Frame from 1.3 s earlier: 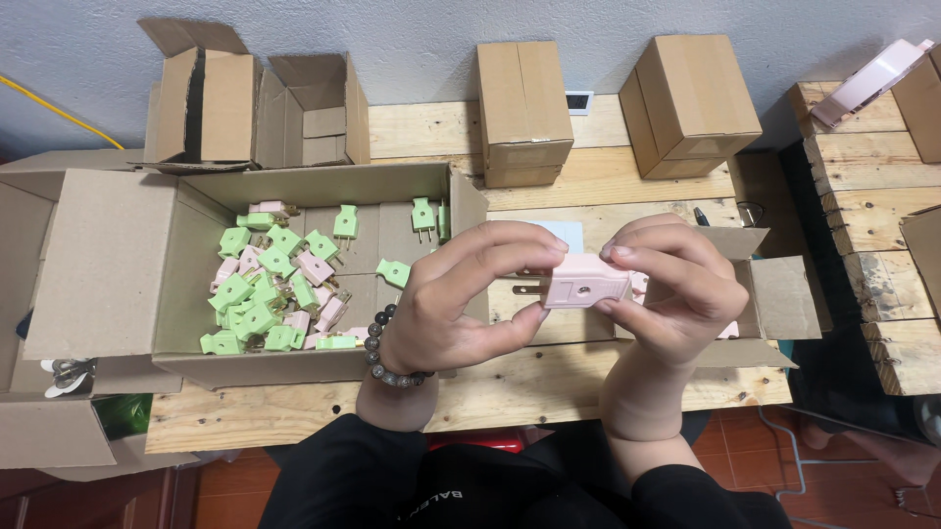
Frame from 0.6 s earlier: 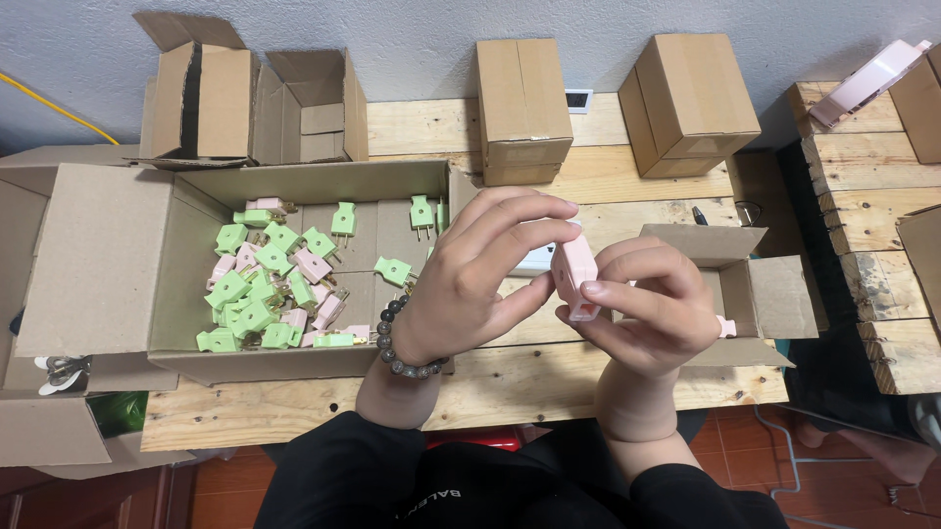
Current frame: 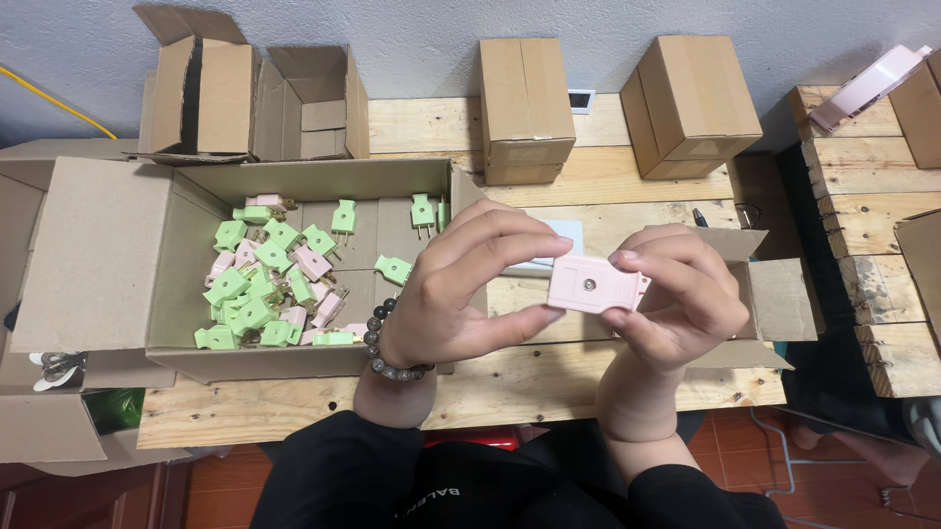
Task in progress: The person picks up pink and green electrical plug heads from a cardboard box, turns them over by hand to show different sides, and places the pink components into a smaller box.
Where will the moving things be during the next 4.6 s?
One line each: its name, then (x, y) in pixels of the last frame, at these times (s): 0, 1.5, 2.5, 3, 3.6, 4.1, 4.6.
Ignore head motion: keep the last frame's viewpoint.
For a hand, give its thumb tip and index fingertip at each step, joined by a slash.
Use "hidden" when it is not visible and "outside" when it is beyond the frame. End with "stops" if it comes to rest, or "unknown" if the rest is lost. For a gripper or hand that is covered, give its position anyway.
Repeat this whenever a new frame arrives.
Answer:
pink electrical plug: (594, 285) (584, 285) (595, 286) (597, 301) (592, 291) (563, 290) (591, 288)
left hand: (561, 304)/(566, 250) (559, 299)/(568, 255) (559, 298)/(570, 240) (556, 334)/(550, 268) (556, 315)/(548, 267) (547, 261)/(556, 246) (557, 310)/(553, 253)
right hand: (600, 307)/(626, 262) (576, 292)/(585, 254) (594, 322)/(636, 272) (600, 342)/(620, 271) (597, 316)/(618, 258) (565, 313)/(586, 292) (591, 320)/(618, 256)

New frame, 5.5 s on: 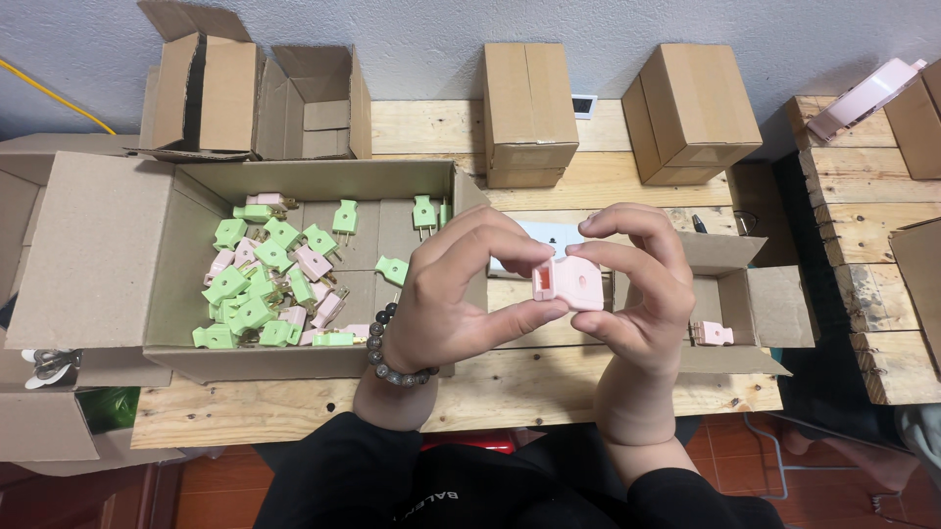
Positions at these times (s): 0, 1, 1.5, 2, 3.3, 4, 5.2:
pink electrical plug: (569, 282) (587, 282) (612, 279) (596, 287) (602, 285) (616, 282) (609, 272)
left hand: (564, 306)/(546, 256) (553, 267)/(580, 240) (563, 288)/(576, 244) (567, 311)/(573, 262) (573, 316)/(561, 271) (576, 292)/(590, 261) (583, 305)/(570, 253)
right hand: (581, 320)/(576, 249) (570, 327)/(616, 281) (630, 323)/(649, 253) (600, 331)/(619, 254) (623, 314)/(618, 262) (660, 281)/(628, 282) (645, 309)/(645, 242)

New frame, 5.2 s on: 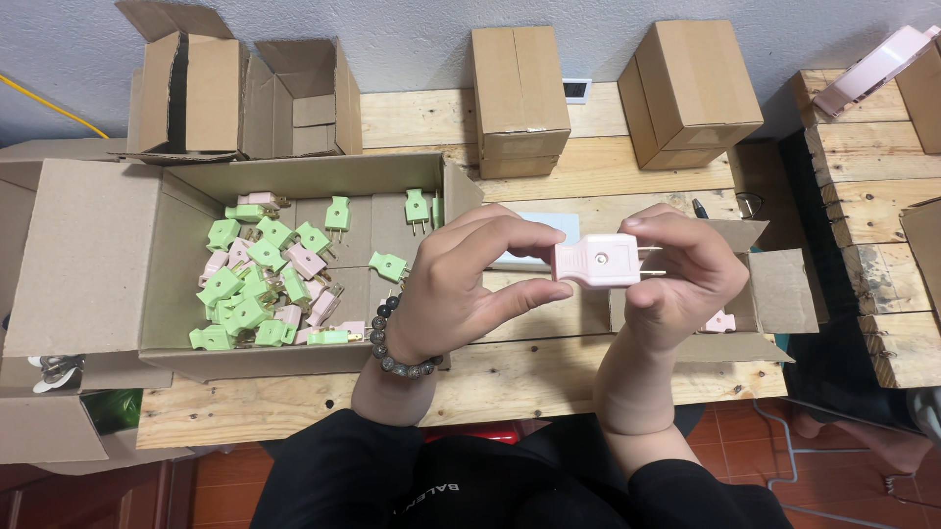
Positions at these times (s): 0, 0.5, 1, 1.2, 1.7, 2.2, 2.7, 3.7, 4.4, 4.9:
pink electrical plug: (598, 260) (571, 266) (582, 260) (580, 255) (598, 267) (568, 277) (601, 266) (585, 271) (533, 226) (543, 226)
left hand: (570, 296)/(556, 242) (568, 310)/(562, 272) (548, 267)/(550, 229) (550, 259)/(550, 218) (567, 293)/(558, 252) (571, 299)/(582, 271) (562, 281)/(570, 227) (558, 278)/(567, 229) (545, 257)/(536, 212) (539, 236)/(527, 226)
right hand: (636, 298)/(637, 228) (593, 271)/(566, 218) (572, 283)/(619, 238) (570, 279)/(631, 232) (599, 304)/(620, 240) (565, 292)/(558, 230) (588, 296)/(594, 225) (562, 286)/(592, 238) (517, 251)/(528, 223) (573, 216)/(570, 195)

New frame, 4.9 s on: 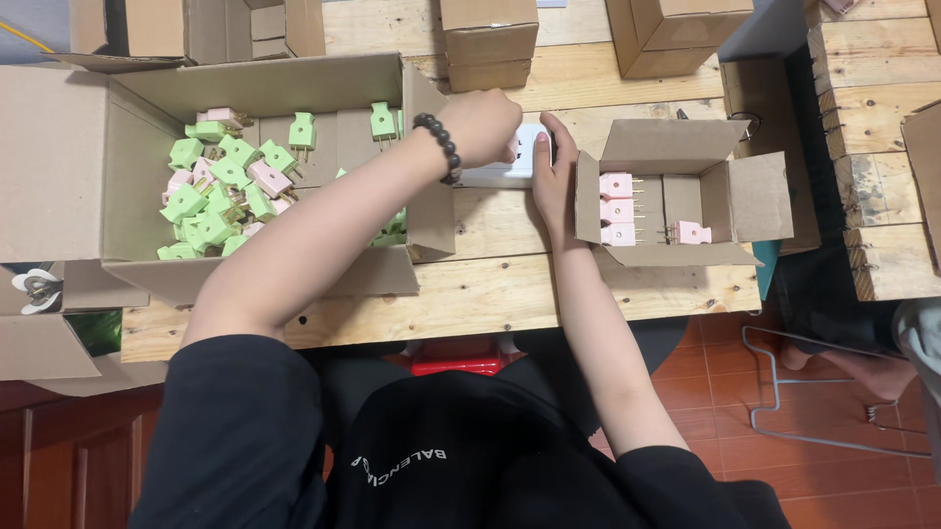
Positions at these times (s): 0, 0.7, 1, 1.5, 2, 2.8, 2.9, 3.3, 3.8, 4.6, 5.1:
pink electrical plug: (513, 145) (497, 138) (490, 134) (478, 129) hidden hidden hidden hidden (496, 138) hidden hidden
left hand: (509, 156)/(497, 146) (536, 145)/(539, 138) (536, 139)/(530, 141) (469, 132)/(483, 142) (492, 140)/(490, 132) (497, 124)/(497, 140) (499, 127)/(500, 144) (493, 128)/(498, 140) (495, 148)/(491, 122) (716, 179)/(717, 177) (702, 193)/(708, 204)

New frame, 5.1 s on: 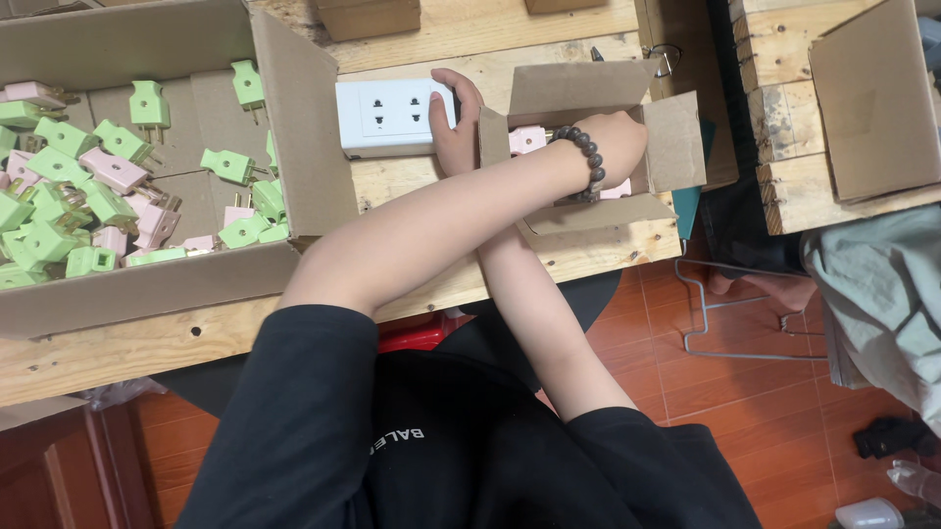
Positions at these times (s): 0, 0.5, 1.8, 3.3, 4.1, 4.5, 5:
pink electrical plug: (113, 172) hidden (108, 148) (303, 248) (372, 194) (353, 159) (354, 153)
right hand: (438, 96)/(433, 72) (436, 92)/(431, 69) (435, 104)/(429, 80) (446, 112)/(443, 86) (373, 241)/(372, 146) (348, 200)/(356, 118) (352, 186)/(364, 111)

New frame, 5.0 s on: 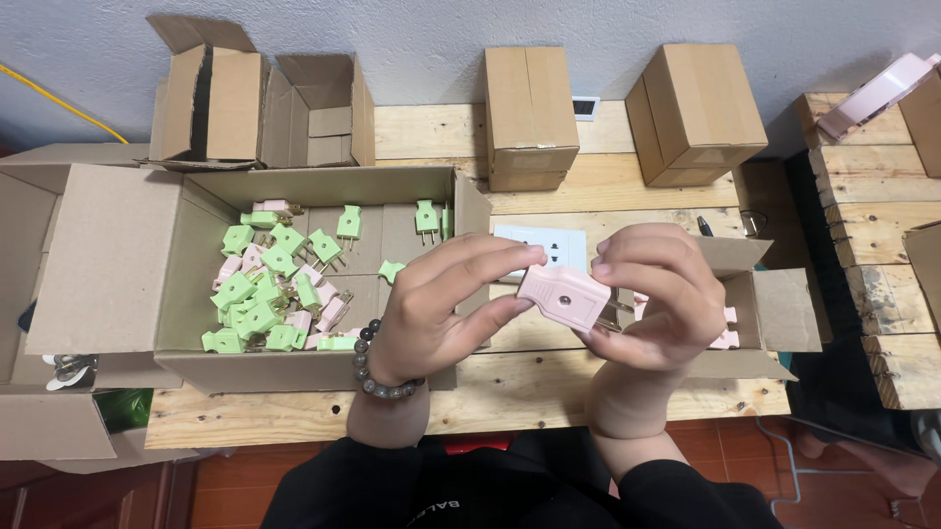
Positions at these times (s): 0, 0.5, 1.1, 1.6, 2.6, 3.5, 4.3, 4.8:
pink electrical plug: (566, 297) (547, 273) (567, 277) (558, 273) (570, 289) (560, 291) (565, 291) (557, 283)
left hand: (527, 298)/(539, 257) (552, 297)/(551, 242) (567, 292)/(565, 240) (552, 291)/(547, 241) (561, 326)/(553, 260) (552, 281)/(567, 246) (539, 320)/(542, 252) (535, 281)/(536, 264)
right hand: (575, 325)/(596, 275) (552, 285)/(571, 242) (543, 284)/(560, 233) (578, 293)/(598, 253) (582, 324)/(599, 275) (542, 325)/(563, 295) (586, 315)/(608, 264) (588, 310)/(600, 273)

